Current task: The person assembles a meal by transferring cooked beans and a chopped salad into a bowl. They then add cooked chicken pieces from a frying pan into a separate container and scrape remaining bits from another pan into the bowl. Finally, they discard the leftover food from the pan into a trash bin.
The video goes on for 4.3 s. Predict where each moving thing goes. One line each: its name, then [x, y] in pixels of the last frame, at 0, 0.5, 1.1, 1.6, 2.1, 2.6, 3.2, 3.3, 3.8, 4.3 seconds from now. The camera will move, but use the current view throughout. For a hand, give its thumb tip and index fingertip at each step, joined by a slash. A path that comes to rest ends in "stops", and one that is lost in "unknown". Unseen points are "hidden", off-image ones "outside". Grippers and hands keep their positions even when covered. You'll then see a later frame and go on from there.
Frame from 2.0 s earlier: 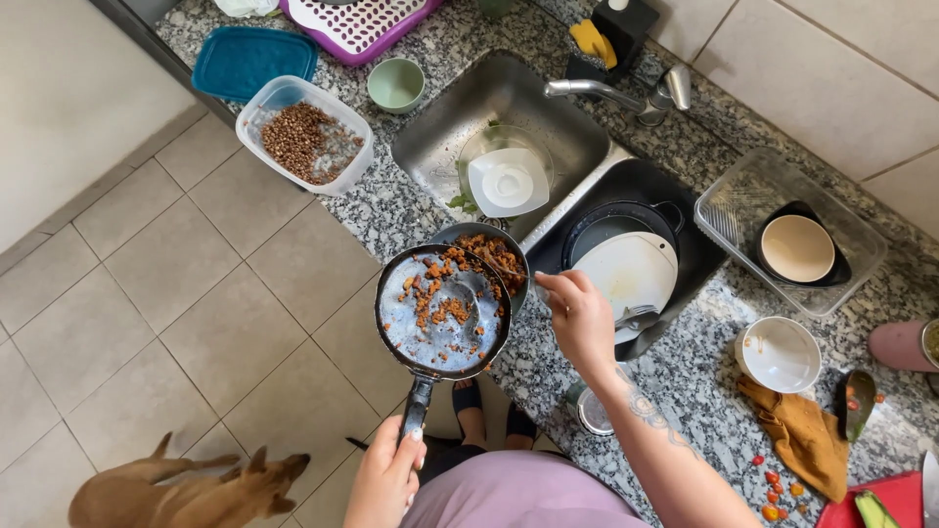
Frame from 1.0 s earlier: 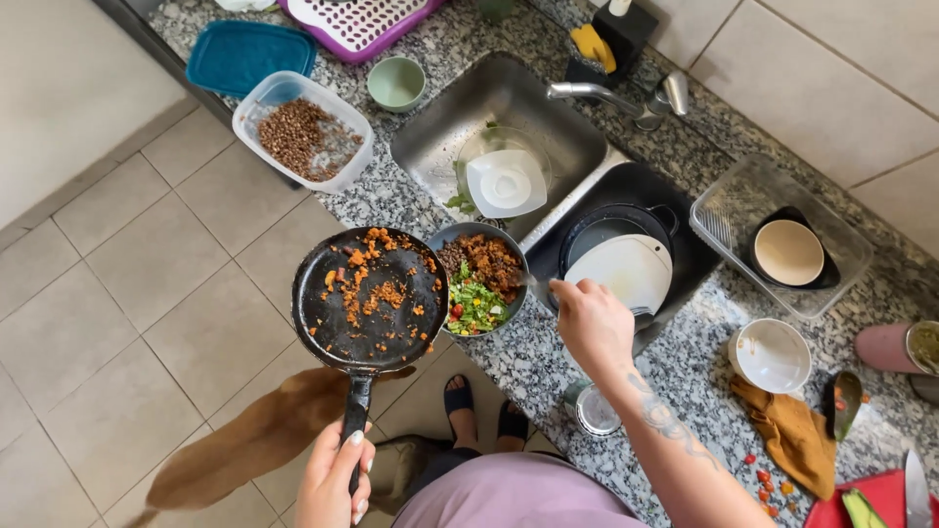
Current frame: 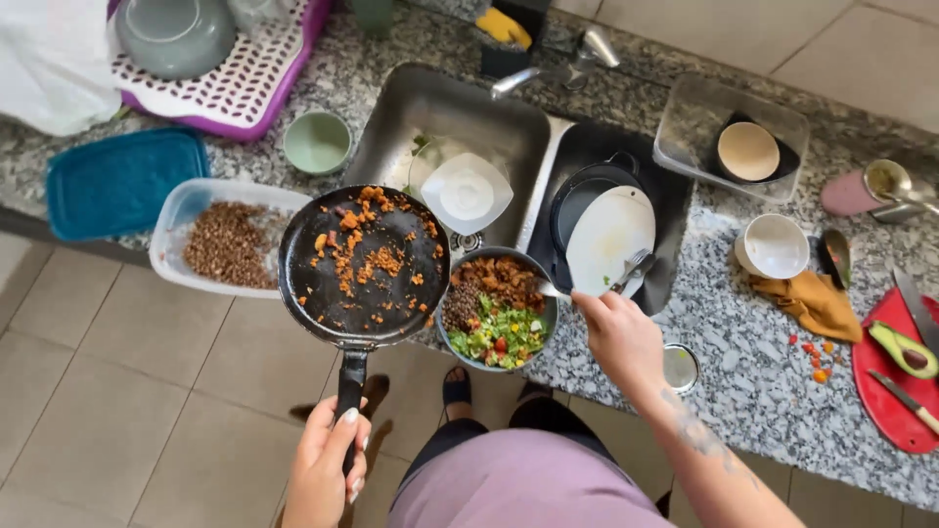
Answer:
black frying pan: [364, 265] [372, 254] [372, 251] [374, 249] [379, 246] [390, 245] [418, 244] [425, 244] [557, 257] [899, 443]
wooden-handled fork: [565, 295] [564, 307] [525, 291] [578, 314] [582, 326] [605, 316] [601, 325] [600, 326] [755, 356] outside
left hand: [351, 413]/[368, 407] [338, 395]/[355, 388] [335, 390]/[351, 384] [336, 386]/[353, 381] [340, 381]/[356, 378] [347, 379]/[363, 375] [367, 373]/[381, 372] [369, 374]/[384, 370] [455, 342]/[461, 350] [778, 448]/[764, 464]
right hand: [591, 309]/[576, 300] [592, 329]/[575, 310] [557, 315]/[535, 290] [605, 339]/[589, 317] [611, 350]/[600, 331] [626, 329]/[621, 329] [642, 342]/[620, 330] [643, 345]/[618, 332] [759, 402]/[753, 388] outside

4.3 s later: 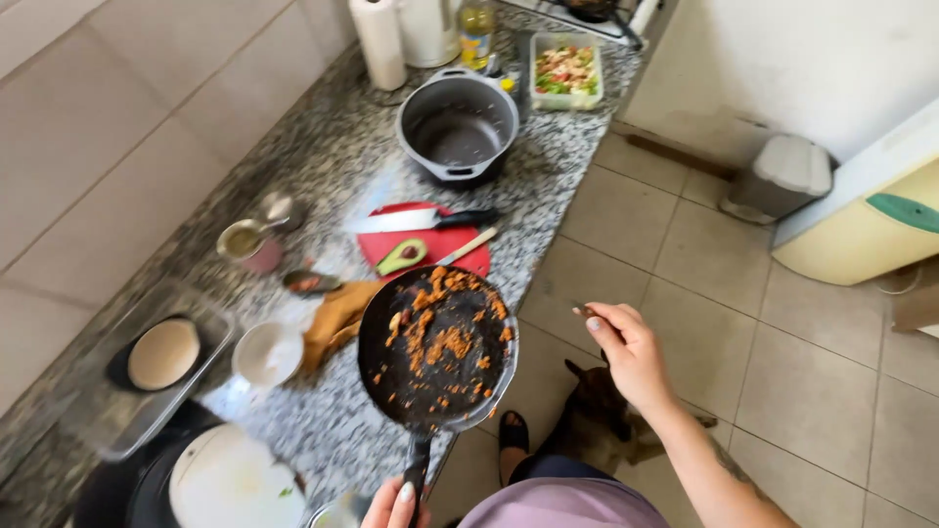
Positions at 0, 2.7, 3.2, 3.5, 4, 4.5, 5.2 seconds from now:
black frying pan: [437, 348] [585, 348] [553, 356] [557, 353] [554, 347] [554, 344] [545, 351]
wooden-handled fork: [590, 315] [605, 281] [581, 298] [585, 295] [583, 290] stops
bunch of tomato scraps: hidden [426, 293] [468, 303] [468, 305] [476, 303] [477, 309] [547, 325]
left hand: [408, 487]/[429, 491] [416, 286]/[435, 289] [457, 301]/[462, 296] [458, 301]/[464, 303] [469, 304]/[477, 305] [479, 298]/[473, 294] [510, 313]/[511, 313]
right hand: [593, 321]/[586, 308] [630, 290]/[634, 283] [610, 312]/[616, 295] [615, 309]/[620, 294] [611, 306]/[617, 291] [610, 307]/[617, 291] [604, 310]/[611, 294]

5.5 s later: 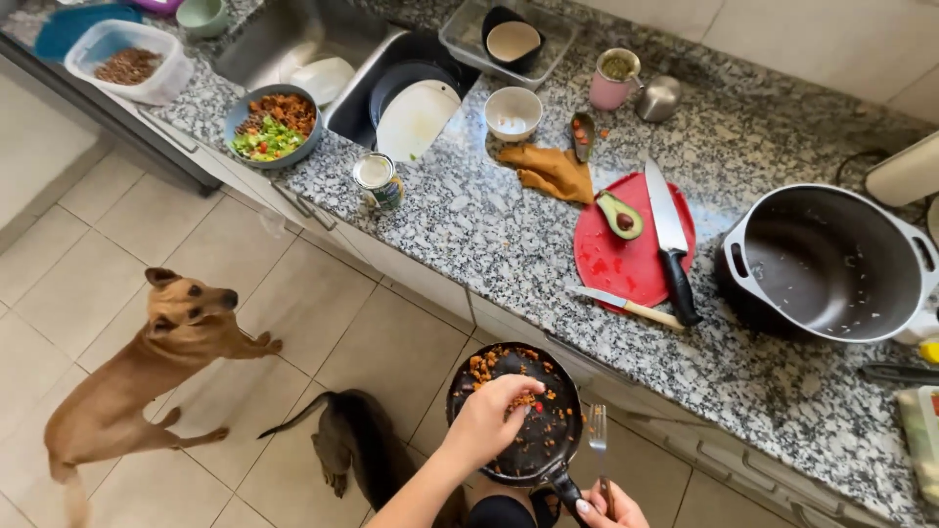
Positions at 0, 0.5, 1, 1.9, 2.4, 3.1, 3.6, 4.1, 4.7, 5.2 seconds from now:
black frying pan: [514, 412] [637, 356] [724, 463] outside outside outside outside outside outside outside
wooden-handled fork: [600, 455] [736, 447] outside outside outside outside outside outside outside outside
empty avocado peel: [582, 136] [582, 136] [587, 139] outside outside outside outside hidden hidden hidden
bunch of tomato scraps: [528, 399] outside outside outside outside outside outside outside outside hidden
left hand: [525, 405]/[543, 389] [570, 327]/[582, 314] [580, 146]/[560, 154] outside outside outside outside outside outside outside
right hand: [576, 501]/[603, 508] [680, 486]/[710, 507] unknown

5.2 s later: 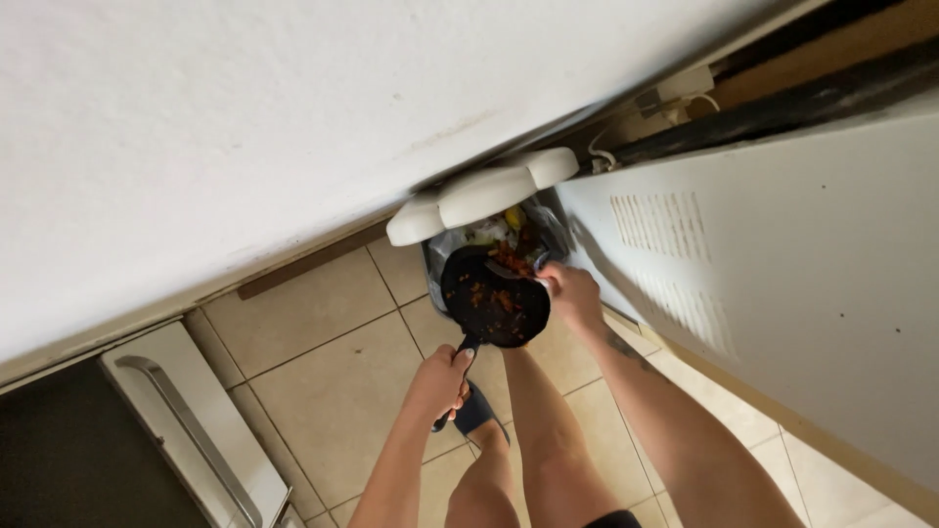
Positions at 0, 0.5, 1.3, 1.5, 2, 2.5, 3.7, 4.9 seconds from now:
black frying pan: [494, 296] [484, 294] [464, 294] [465, 299] [475, 304] [462, 318] hidden outside
wooden-handled fork: [525, 276] [522, 278] [508, 287] [514, 288] [518, 269] [527, 266] outside outside
left hand: [468, 353]/[465, 366] [458, 354]/[455, 366] [446, 362]/[447, 377] [443, 360]/[444, 380] [444, 365]/[444, 388] [433, 390]/[438, 412] unknown
right hand: [544, 282]/[539, 279] [541, 283]/[536, 283] [529, 292]/[524, 291] [539, 286]/[529, 289] [547, 266]/[537, 266] [542, 282]/[537, 276] outside outside

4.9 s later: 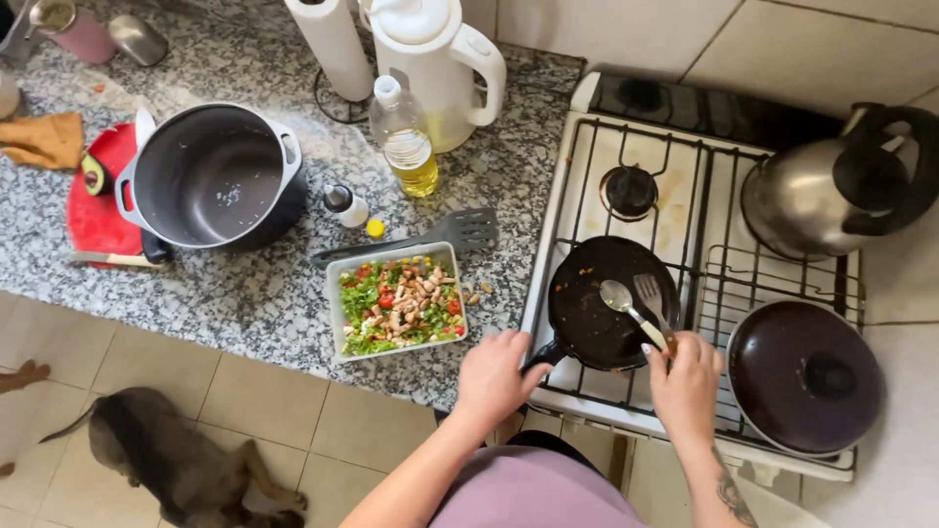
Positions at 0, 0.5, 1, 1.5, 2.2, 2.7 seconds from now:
wooden-handled fork: [659, 315] [624, 306] [635, 324] stops
cream-handled spoon: [634, 314] [629, 314] [651, 325] stops
rectangular container of chicken salad: [398, 302] [389, 297] [367, 284] [367, 284] [367, 284] hidden
left hand: [543, 365]/[519, 349] [448, 348]/[447, 345] [482, 307]/[473, 276] [486, 295]/[482, 291] [449, 493]/[456, 487] outside
right hand: [655, 348]/[672, 352] [630, 329]/[640, 321] [565, 390]/[559, 385] [472, 456]/[472, 460] [462, 444]/[451, 452] outside

